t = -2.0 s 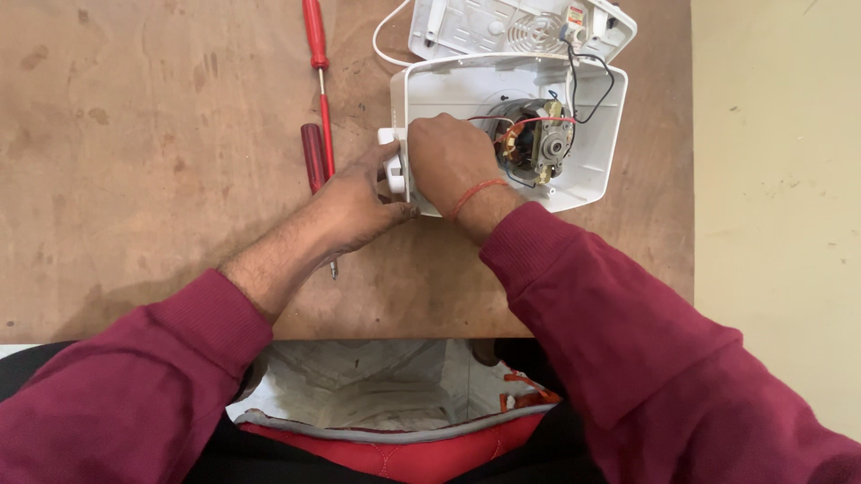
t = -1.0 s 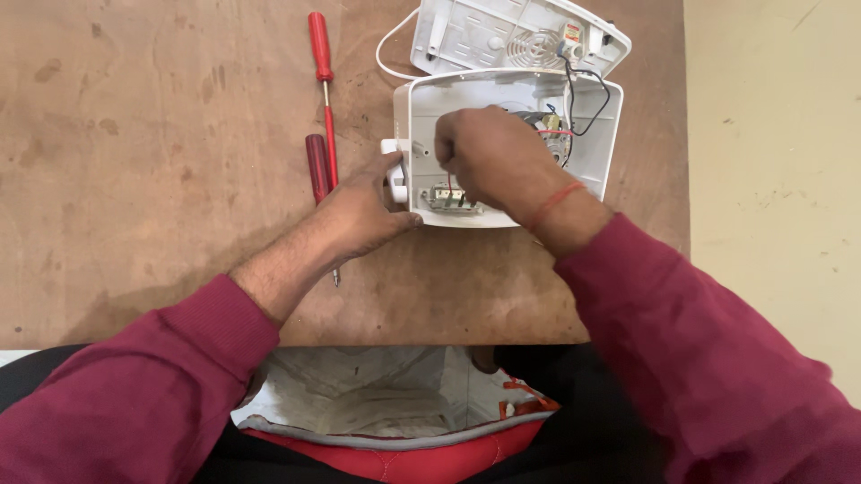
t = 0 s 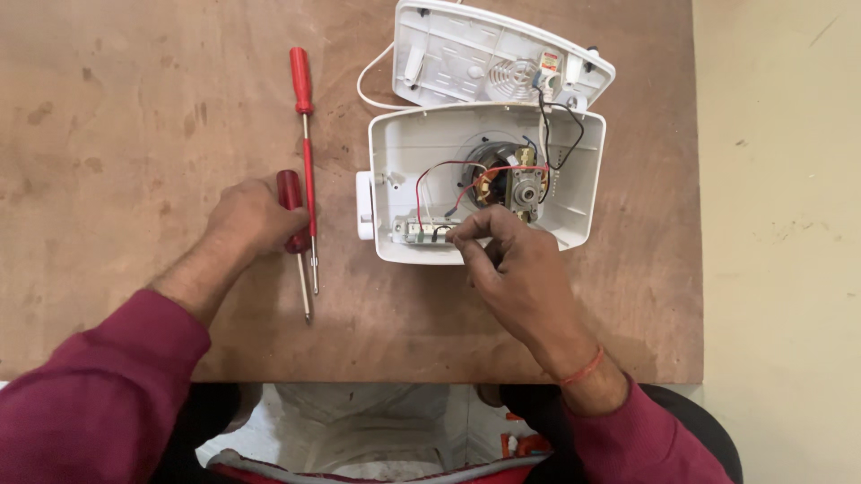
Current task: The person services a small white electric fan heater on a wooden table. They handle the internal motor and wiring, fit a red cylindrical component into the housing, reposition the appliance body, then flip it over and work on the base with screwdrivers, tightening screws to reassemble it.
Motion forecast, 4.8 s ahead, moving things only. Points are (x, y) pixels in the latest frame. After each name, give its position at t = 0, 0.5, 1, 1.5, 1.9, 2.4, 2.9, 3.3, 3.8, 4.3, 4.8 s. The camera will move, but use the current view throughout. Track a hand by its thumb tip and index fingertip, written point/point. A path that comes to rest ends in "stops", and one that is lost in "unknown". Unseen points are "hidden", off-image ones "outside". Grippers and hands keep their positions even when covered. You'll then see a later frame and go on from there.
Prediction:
dark red-handled short screwdriver: (296, 234) (310, 133) (394, 147) (375, 167) (373, 169) (373, 168) (370, 168) (376, 170) (390, 164) (382, 167) (390, 174)
left hand: (307, 213)/(291, 206) (297, 116)/(299, 101) (410, 156)/(400, 118) (391, 170)/(372, 139) (389, 170)/(369, 142) (389, 172)/(367, 143) (400, 162)/(362, 133) (402, 164)/(384, 136) (395, 170)/(402, 112) (405, 165)/(415, 123) (411, 178)/(420, 145)
right hand: (466, 241)/(464, 238) (394, 226)/(386, 191) (382, 205)/(387, 198) (375, 212)/(386, 203) (376, 213)/(383, 202) (374, 214)/(382, 201) (376, 214)/(386, 199) (376, 217)/(384, 196) (399, 188)/(389, 159) (388, 197)/(400, 175) (395, 180)/(391, 155)

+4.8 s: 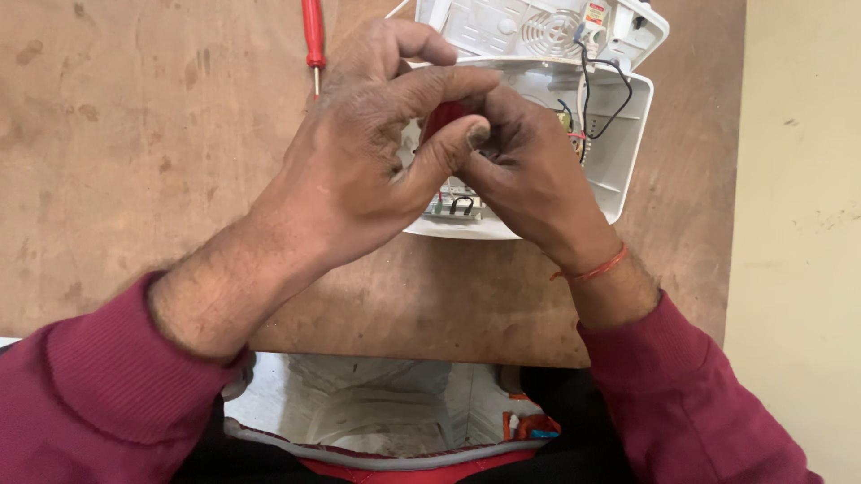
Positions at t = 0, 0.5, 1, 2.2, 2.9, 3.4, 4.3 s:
left hand: (468, 128)/(484, 83) (457, 113)/(478, 85) (445, 111)/(458, 94) (456, 117)/(475, 87) (460, 133)/(482, 74) (451, 138)/(467, 73) (452, 133)/(475, 97)
right hand: (438, 135)/(433, 104) (440, 148)/(437, 105) (448, 147)/(437, 103) (428, 157)/(436, 110) (419, 150)/(439, 104) (438, 137)/(439, 119) (436, 145)/(433, 104)

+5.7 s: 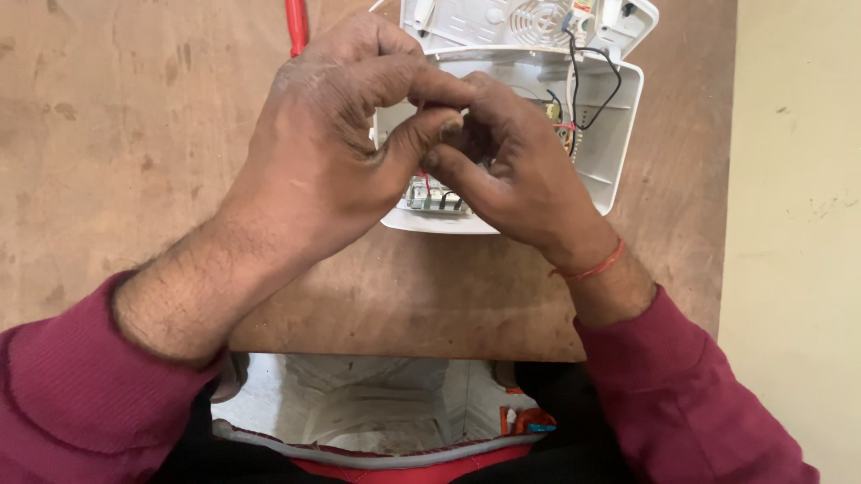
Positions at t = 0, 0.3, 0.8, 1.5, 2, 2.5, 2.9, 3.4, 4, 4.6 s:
dark red-handled short screwdriver: (433, 134) (433, 143) (481, 149) (638, 153) (622, 143) (617, 142) (619, 141) (612, 141) (614, 149) (615, 153)
left hand: (444, 122)/(453, 103) (446, 120)/(467, 109) (518, 162)/(522, 130) (634, 166)/(677, 123) (609, 159)/(653, 110) (603, 157)/(641, 112) (606, 157)/(646, 107) (607, 164)/(634, 112) (625, 151)/(631, 131) (623, 161)/(617, 143)
right hand: (426, 153)/(425, 101) (443, 148)/(427, 106) (453, 157)/(475, 139) (595, 153)/(626, 137) (578, 151)/(610, 126) (573, 149)/(603, 120) (572, 150)/(603, 122) (571, 148)/(599, 124) (582, 166)/(584, 107) (572, 170)/(582, 117)

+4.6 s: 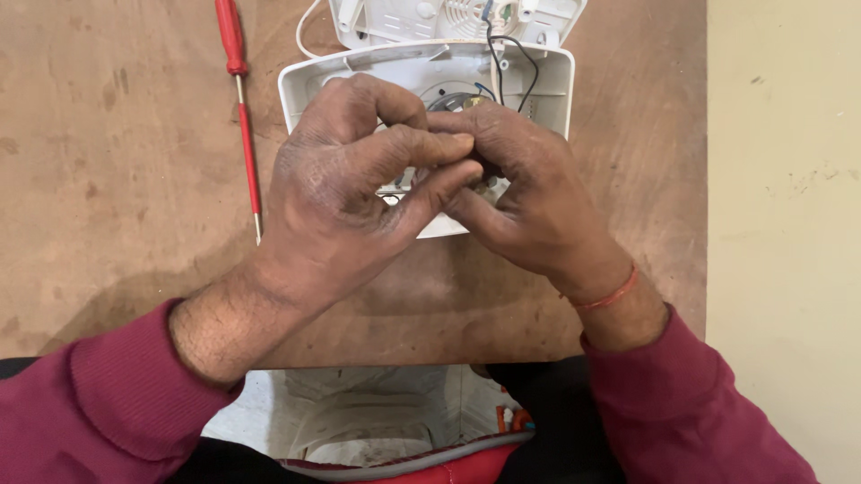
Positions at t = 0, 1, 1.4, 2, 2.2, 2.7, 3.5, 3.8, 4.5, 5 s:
dark red-handled short screwdriver: (465, 161) (452, 156) (458, 156) (457, 156) (460, 158) (448, 146) (445, 144) stops
left hand: (470, 171)/(451, 153) (450, 154)/(461, 128) (476, 170)/(458, 148) (476, 186)/(450, 153) (472, 184)/(451, 163) (449, 160)/(444, 135) (442, 152)/(435, 130) (463, 169)/(431, 145) (451, 166)/(432, 137) (443, 156)/(431, 132)
right hand: (433, 182)/(429, 124) (449, 169)/(473, 135) (433, 184)/(446, 138) (435, 186)/(435, 137) (427, 184)/(452, 151) (437, 167)/(442, 122) (435, 169)/(446, 121) (424, 180)/(440, 131) (429, 173)/(452, 140) (447, 166)/(457, 137)

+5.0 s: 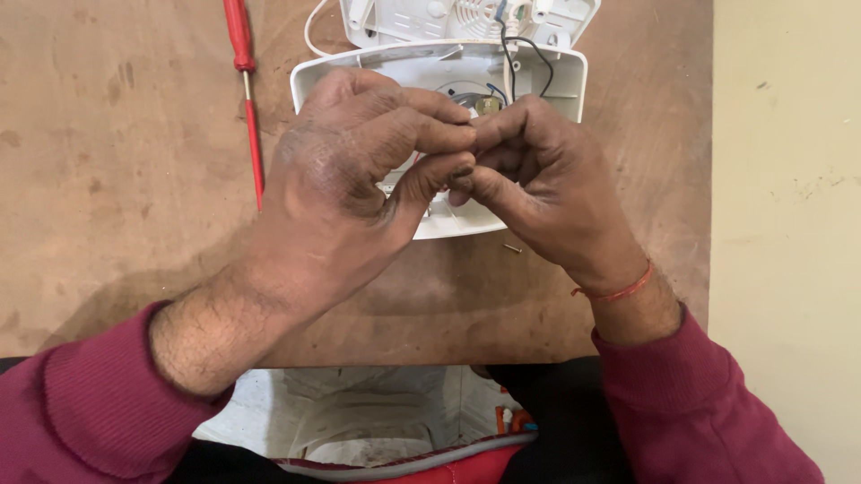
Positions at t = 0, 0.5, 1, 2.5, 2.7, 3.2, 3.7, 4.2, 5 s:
dark red-handled short screwdriver: (460, 153) (460, 153) (465, 153) (473, 163) (472, 166) (464, 154) (462, 147) (464, 149) (763, 98)
left hand: (464, 164)/(455, 141) (476, 173)/(456, 137) (473, 171)/(454, 152) (471, 180)/(454, 162) (467, 182)/(458, 161) (479, 185)/(453, 157) (469, 166)/(450, 146) (446, 151)/(458, 133) (295, 55)/(308, 25)
right hand: (463, 172)/(474, 143) (441, 177)/(454, 139) (433, 173)/(470, 150) (444, 195)/(462, 170) (445, 200)/(458, 168) (438, 185)/(450, 141) (448, 175)/(447, 125) (436, 159)/(483, 143) (860, 59)/(771, 70)

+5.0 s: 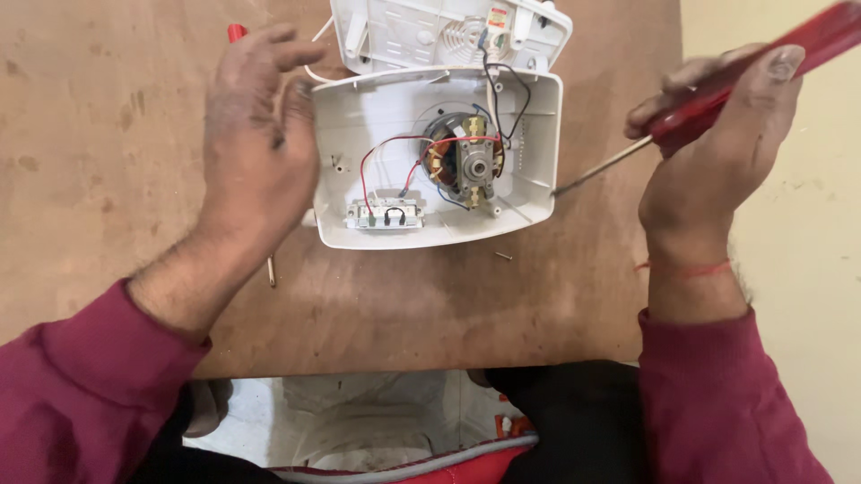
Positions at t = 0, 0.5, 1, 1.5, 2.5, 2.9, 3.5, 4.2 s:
dark red-handled short screwdriver: (706, 110) (579, 196) (574, 221) stops
white vented plastic base cover: (447, 34) (447, 34) (447, 34) (439, 8) outside outside outside outside
left hand: (302, 82)/(313, 57) (299, 207)/(254, 155) (374, 300)/(305, 233) (364, 262)/(319, 223) (354, 262)/(310, 225) stops
right hand: (776, 76)/(711, 86) (565, 195)/(577, 189) (589, 144)/(590, 142) (534, 38)/outside outside outside outside (550, 91)/(537, 14)

